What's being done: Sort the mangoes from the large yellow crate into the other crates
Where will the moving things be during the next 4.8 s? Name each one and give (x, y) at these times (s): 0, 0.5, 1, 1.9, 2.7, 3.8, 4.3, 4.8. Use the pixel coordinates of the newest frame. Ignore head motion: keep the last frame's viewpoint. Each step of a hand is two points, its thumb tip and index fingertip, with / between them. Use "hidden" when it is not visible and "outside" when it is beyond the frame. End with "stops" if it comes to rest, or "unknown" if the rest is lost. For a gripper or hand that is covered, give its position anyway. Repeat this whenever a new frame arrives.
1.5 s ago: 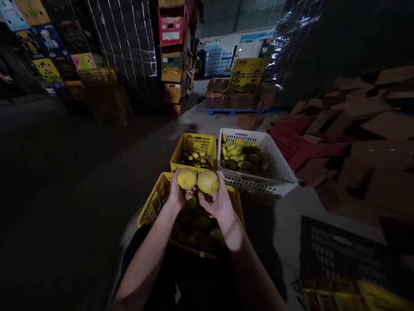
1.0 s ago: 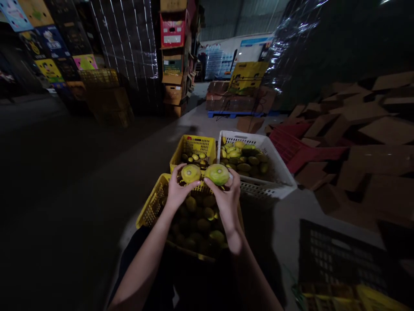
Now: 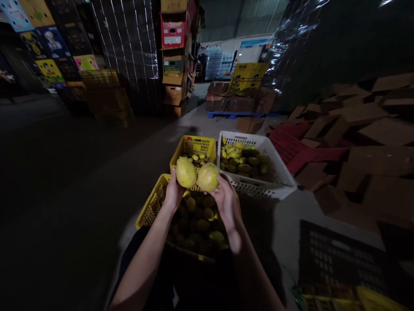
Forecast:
small yellow mango: (186, 172) (185, 176) (180, 177) (180, 178) (181, 178) (181, 184) (185, 183) (186, 175)
yellow mango with green patch: (208, 177) (207, 182) (208, 185) (210, 189) (214, 188) (214, 189) (215, 184) (216, 179)
left hand: (176, 163)/(185, 166) (177, 168)/(188, 172) (173, 167)/(187, 171) (175, 171)/(186, 168) (176, 176)/(183, 172) (174, 176)/(181, 174) (177, 176)/(185, 175) (199, 181)/(182, 165)
right hand: (216, 175)/(215, 173) (217, 170)/(206, 176) unknown

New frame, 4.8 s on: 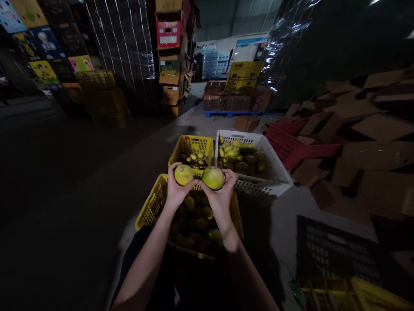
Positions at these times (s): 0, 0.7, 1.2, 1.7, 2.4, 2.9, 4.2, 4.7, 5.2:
small yellow mango: (184, 175) (179, 178) (181, 186) (161, 182) (184, 200) hidden hidden hidden hidden
yellow mango with green patch: (213, 178) (210, 187) (208, 193) (191, 200) hidden hidden hidden hidden hidden
left hand: (196, 180)/(180, 165) (174, 168)/(185, 169) (174, 177)/(181, 172) (155, 175)/(160, 172) (177, 190)/(180, 188) unknown

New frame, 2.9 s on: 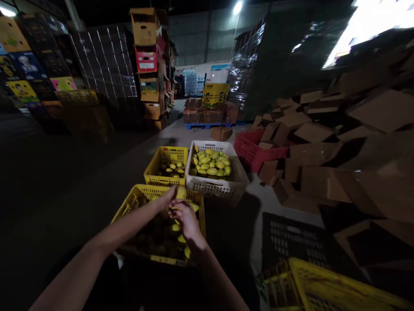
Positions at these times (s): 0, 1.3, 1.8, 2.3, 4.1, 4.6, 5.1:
green mango: hidden hidden hidden (181, 207) hidden (174, 197) (175, 197)
large yellow mango: hidden hidden hidden hidden (144, 189) (157, 199) (158, 194)
right hand: (172, 204)/(174, 203) (180, 204)/(183, 201) (187, 198)/(188, 199) (185, 189)/(182, 193) unknown

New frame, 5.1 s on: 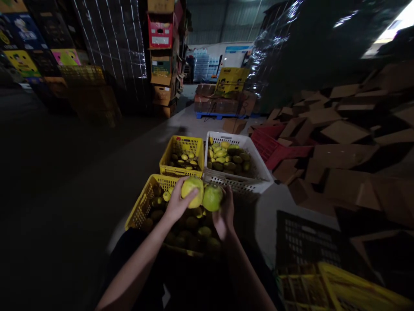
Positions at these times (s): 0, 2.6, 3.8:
green mango: (212, 197) (197, 194) hidden
large yellow mango: (192, 192) (171, 178) (185, 189)
left hand: (198, 189)/(193, 180) (166, 174)/(174, 171) (179, 173)/(185, 176)
right hand: (222, 184)/(213, 186) (202, 183)/(197, 185) unknown

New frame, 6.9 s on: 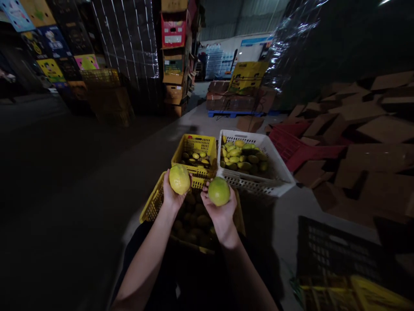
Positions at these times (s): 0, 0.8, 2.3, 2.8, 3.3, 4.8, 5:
green mango: (219, 192) (211, 187) (213, 182) (216, 183) (215, 191) (220, 191) (222, 194)
large yellow mango: (179, 179) (187, 172) (191, 176) (197, 177) (196, 183) (195, 177) (193, 186)
left hand: (171, 170)/(181, 166) (190, 169)/(184, 164) (193, 188)/(187, 170) (194, 177)/(195, 173) (196, 175)/(199, 177) (184, 169)/(197, 167) (188, 171)/(197, 173)
right hand: (226, 182)/(218, 181) (204, 186)/(213, 176) (215, 190)/(220, 179) (217, 181)/(214, 175) (218, 180)/(211, 184) (231, 180)/(222, 178) (230, 181)/(221, 182)

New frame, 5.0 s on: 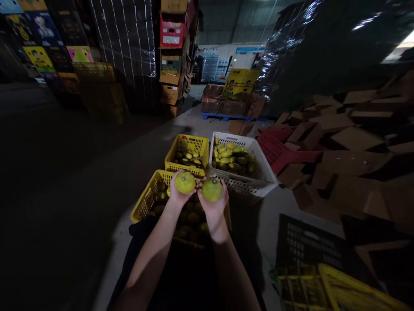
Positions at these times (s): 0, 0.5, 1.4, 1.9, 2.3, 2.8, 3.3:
green mango: (212, 190) (214, 193) (211, 185) (214, 187) (213, 189) (191, 213) (188, 151)
large yellow mango: (185, 182) (184, 185) (183, 173) (183, 177) (183, 178) (171, 178) (155, 179)
left hand: (182, 168)/(190, 170) (183, 171)/(189, 174) (175, 167)/(190, 167) (176, 169)/(188, 166) (176, 171)/(185, 165) (165, 172)/(173, 165) (150, 174)/(153, 166)
right hand: (220, 178)/(212, 179) (219, 180)/(212, 184) (219, 177)/(213, 173) (224, 181)/(217, 177) (223, 181)/(217, 179) (193, 199)/(187, 206) (198, 155)/(194, 156)

